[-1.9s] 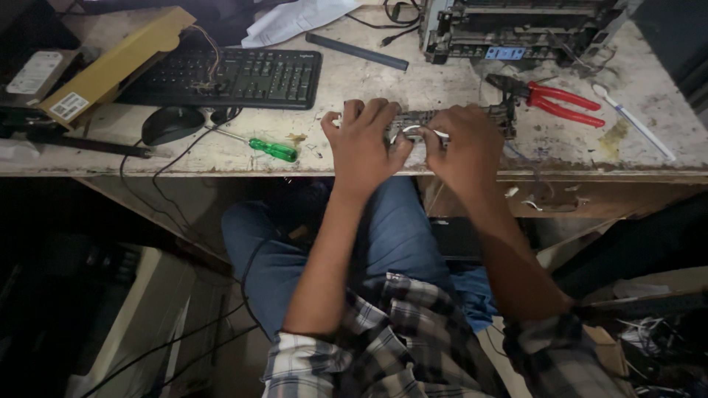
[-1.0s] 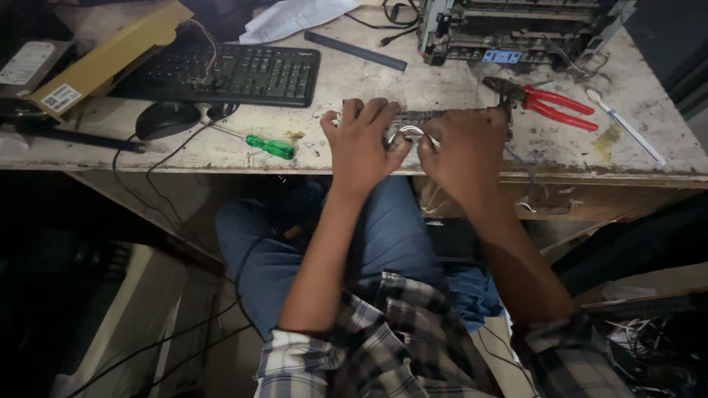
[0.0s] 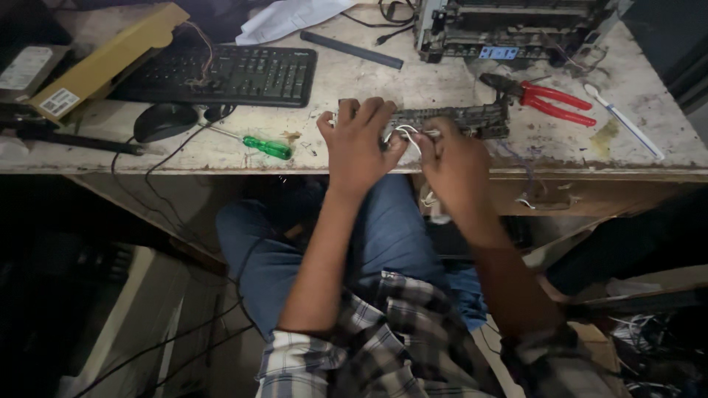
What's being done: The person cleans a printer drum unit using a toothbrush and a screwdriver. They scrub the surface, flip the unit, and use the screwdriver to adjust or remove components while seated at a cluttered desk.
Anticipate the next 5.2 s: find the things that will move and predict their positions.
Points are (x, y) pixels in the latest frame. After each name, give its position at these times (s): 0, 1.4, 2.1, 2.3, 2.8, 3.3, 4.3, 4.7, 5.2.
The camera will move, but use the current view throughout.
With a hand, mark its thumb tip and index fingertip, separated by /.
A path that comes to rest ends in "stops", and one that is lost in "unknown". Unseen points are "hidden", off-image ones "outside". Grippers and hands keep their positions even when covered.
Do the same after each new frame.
right hand: (419, 141)/(426, 133) (409, 129)/(411, 123) (424, 151)/(420, 135) (418, 143)/(417, 132) (416, 128)/(415, 127) (429, 151)/(418, 135) (430, 150)/(417, 134) (433, 140)/(422, 129) (436, 149)/(418, 128)

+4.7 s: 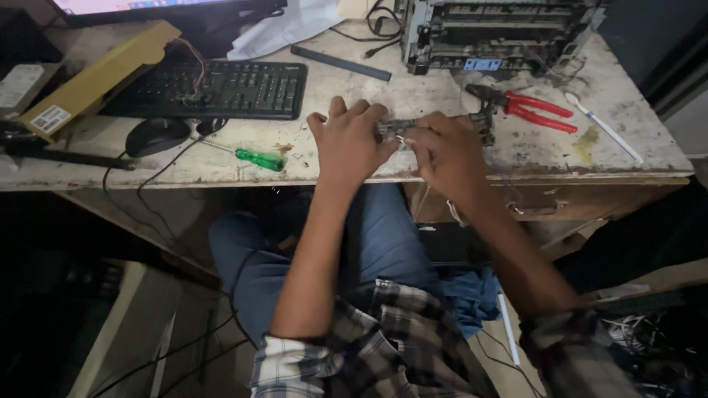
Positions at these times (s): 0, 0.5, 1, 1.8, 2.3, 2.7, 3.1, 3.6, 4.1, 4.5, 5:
left hand: (394, 139)/(382, 116) (391, 139)/(383, 117) (393, 141)/(387, 119) (403, 140)/(384, 117) (408, 143)/(384, 119) (409, 144)/(384, 124) (409, 144)/(383, 124) (410, 147)/(382, 123) (408, 148)/(382, 124) (408, 147)/(383, 127) (440, 150)/(437, 119)
right hand: (420, 148)/(408, 138) (423, 156)/(405, 137) (411, 164)/(405, 149) (423, 167)/(411, 149) (427, 154)/(433, 149) (435, 150)/(441, 144) (442, 147)/(448, 148) (442, 153)/(446, 154) (453, 151)/(451, 142) (480, 137)/(474, 122) (473, 133)/(479, 127)

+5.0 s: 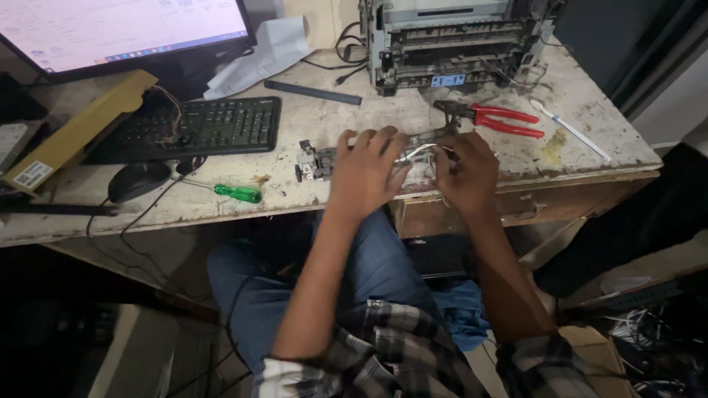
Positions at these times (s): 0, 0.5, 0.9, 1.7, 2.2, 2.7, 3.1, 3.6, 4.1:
left hand: (406, 167)/(399, 138) (409, 163)/(408, 146) (410, 163)/(408, 147) (411, 168)/(408, 145) (410, 168)/(409, 146) (410, 167)/(409, 149) (406, 169)/(409, 149) (405, 173)/(408, 160) (403, 170)/(406, 159)
right hand: (437, 147)/(441, 141) (443, 155)/(442, 143) (449, 162)/(447, 146) (426, 160)/(431, 150) (435, 170)/(432, 159) (431, 159)/(432, 150) (422, 154)/(423, 145) (419, 151)/(423, 148) (422, 152)/(432, 154)

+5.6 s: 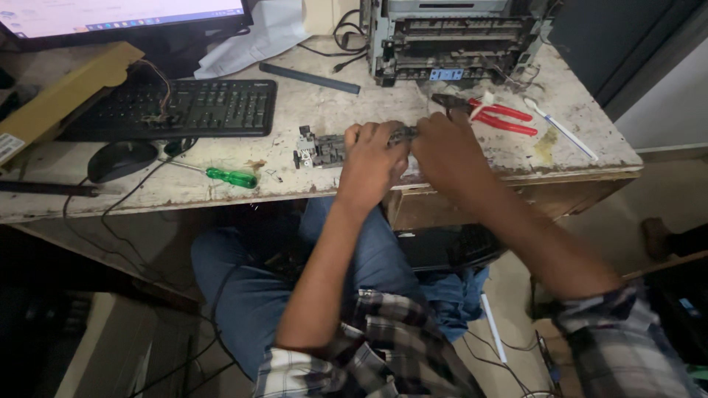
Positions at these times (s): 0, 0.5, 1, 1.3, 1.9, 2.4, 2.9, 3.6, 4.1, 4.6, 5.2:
right hand: (424, 155)/(427, 154) (426, 176)/(425, 160) (425, 153)/(440, 158) (424, 151)/(450, 162) (426, 141)/(444, 152) (425, 140)/(438, 137) (430, 153)/(424, 141) (438, 155)/(430, 142) (419, 143)/(430, 142) (428, 136)/(436, 135) (428, 144)/(439, 140)

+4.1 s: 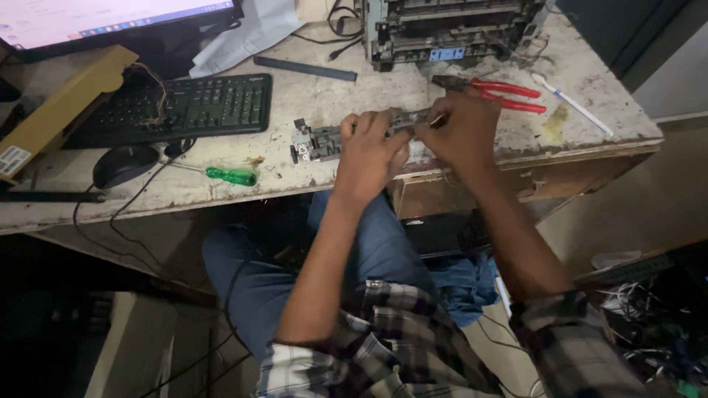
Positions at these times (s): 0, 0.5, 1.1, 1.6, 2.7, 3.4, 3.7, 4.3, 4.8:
long black printer drum unit with white wires: (375, 132) (373, 133) (376, 132) (377, 132) (378, 131) (378, 116) stops
left hand: (404, 150)/(410, 134) (404, 151)/(406, 135) (404, 152)/(407, 136) (405, 152)/(416, 125) (411, 150)/(420, 122) (411, 118)/(411, 87) (407, 109)/(409, 83) (423, 115)/(410, 82) (428, 121)/(409, 84)
right hand: (421, 127)/(432, 125) (430, 118)/(439, 118) (429, 127)/(441, 122) (436, 130)/(441, 122) (441, 165)/(431, 139) (452, 160)/(436, 133) (447, 155)/(431, 130) (458, 150)/(452, 125) (457, 143)/(459, 135)

